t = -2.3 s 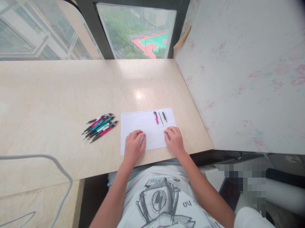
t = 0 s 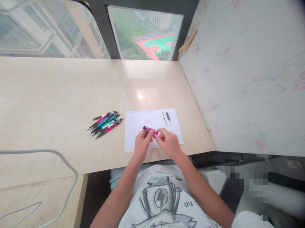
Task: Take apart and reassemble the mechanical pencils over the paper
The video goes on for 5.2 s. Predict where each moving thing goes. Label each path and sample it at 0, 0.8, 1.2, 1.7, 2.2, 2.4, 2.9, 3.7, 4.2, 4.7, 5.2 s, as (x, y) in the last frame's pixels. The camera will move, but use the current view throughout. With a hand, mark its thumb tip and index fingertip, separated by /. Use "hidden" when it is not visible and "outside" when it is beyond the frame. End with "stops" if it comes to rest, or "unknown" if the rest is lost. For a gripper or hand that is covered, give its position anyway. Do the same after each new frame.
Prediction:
left hand: (153, 131)/(155, 132) (149, 133)/(152, 134) (149, 134)/(151, 134) (146, 131)/(147, 130) (149, 132)/(150, 129) (149, 133)/(151, 130) (148, 133)/(150, 131) stops
right hand: (156, 136)/(155, 135) (165, 119)/(163, 116) (166, 118)/(163, 118) (156, 127)/(153, 128) (156, 130)/(153, 130) (157, 131)/(154, 131) (156, 133)/(153, 133) (153, 135)/(150, 135) (154, 136)/(151, 135) (154, 136)/(151, 135) (158, 134)/(155, 133)

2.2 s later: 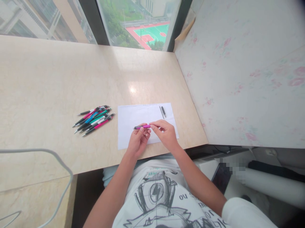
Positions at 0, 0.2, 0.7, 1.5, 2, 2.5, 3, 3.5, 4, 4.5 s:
right hand: (152, 126)/(149, 126) (153, 127)/(150, 128) (152, 129)/(149, 129) (149, 132)/(146, 131) (150, 132)/(147, 132) (150, 132)/(147, 132) (154, 130)/(151, 129) (166, 117)/(162, 114) (166, 115)/(161, 113) (165, 115)/(162, 115)

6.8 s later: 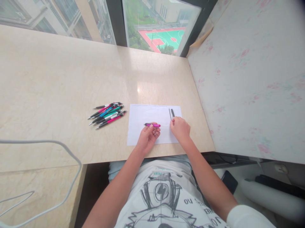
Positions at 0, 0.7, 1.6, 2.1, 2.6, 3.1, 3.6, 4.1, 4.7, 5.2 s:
thin black refill tube: (170, 115) (165, 121) (170, 129) (172, 130) (166, 128) (165, 129) (164, 126) stops
right hand: (173, 122)/(173, 123) (172, 126)/(171, 127) (181, 133)/(179, 135) (184, 134)/(182, 136) (177, 131)/(175, 134) (173, 130)/(174, 136) (169, 128)/(169, 131) (167, 129)/(167, 127) (175, 120)/(171, 116) (175, 119)/(171, 117)

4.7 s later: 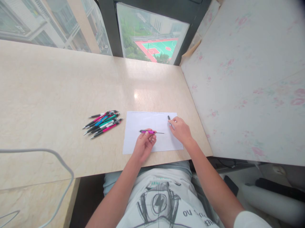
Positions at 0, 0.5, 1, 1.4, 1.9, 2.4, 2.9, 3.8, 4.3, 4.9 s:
black pencil grip with tip: (169, 119) (169, 119) (169, 119) (169, 119) (169, 119) (169, 119) (169, 119) (169, 119) (171, 121) (176, 134)
right hand: (172, 126)/(168, 123) (172, 125)/(168, 123) (171, 124)/(167, 124) (172, 123)/(169, 122) (174, 132)/(172, 132) (169, 135)/(166, 134) (167, 135)/(166, 135) (173, 128)/(172, 125) (173, 125)/(172, 125) (183, 135)/(181, 133)

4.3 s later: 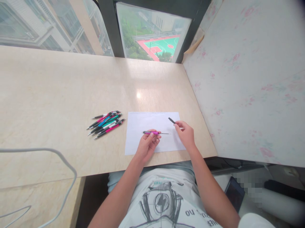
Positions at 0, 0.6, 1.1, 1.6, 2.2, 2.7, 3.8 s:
black pencil grip with tip: (173, 121) (178, 134) (177, 134) (167, 135) (167, 136) (169, 138) (167, 134)
left hand: (154, 134)/(155, 132) (154, 134)/(154, 132) (154, 134)/(153, 132) (156, 135)/(156, 133) (157, 136)/(158, 134) (159, 137)/(161, 135) (157, 135)/(158, 133)
right hand: (175, 125)/(174, 124) (185, 136)/(183, 133) (184, 137)/(182, 135) (175, 138)/(172, 137) (173, 138)/(171, 136) (174, 135)/(175, 146) (172, 136)/(170, 137)

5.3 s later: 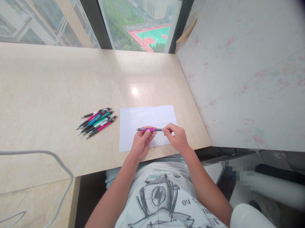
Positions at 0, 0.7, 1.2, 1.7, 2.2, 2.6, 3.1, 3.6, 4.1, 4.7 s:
black pencil grip with tip: (160, 130) (158, 130) (158, 131) (158, 129) (158, 129) (159, 130) (159, 128) (159, 129) (156, 138) (152, 144)
right hand: (164, 129)/(165, 135) (160, 132)/(157, 131) (159, 134)/(157, 131) (159, 131)/(157, 128) (160, 130)/(158, 128) (161, 129)/(159, 128) (162, 128)/(160, 126) (161, 129)/(159, 128) (159, 136)/(157, 138) (149, 130)/(148, 128)

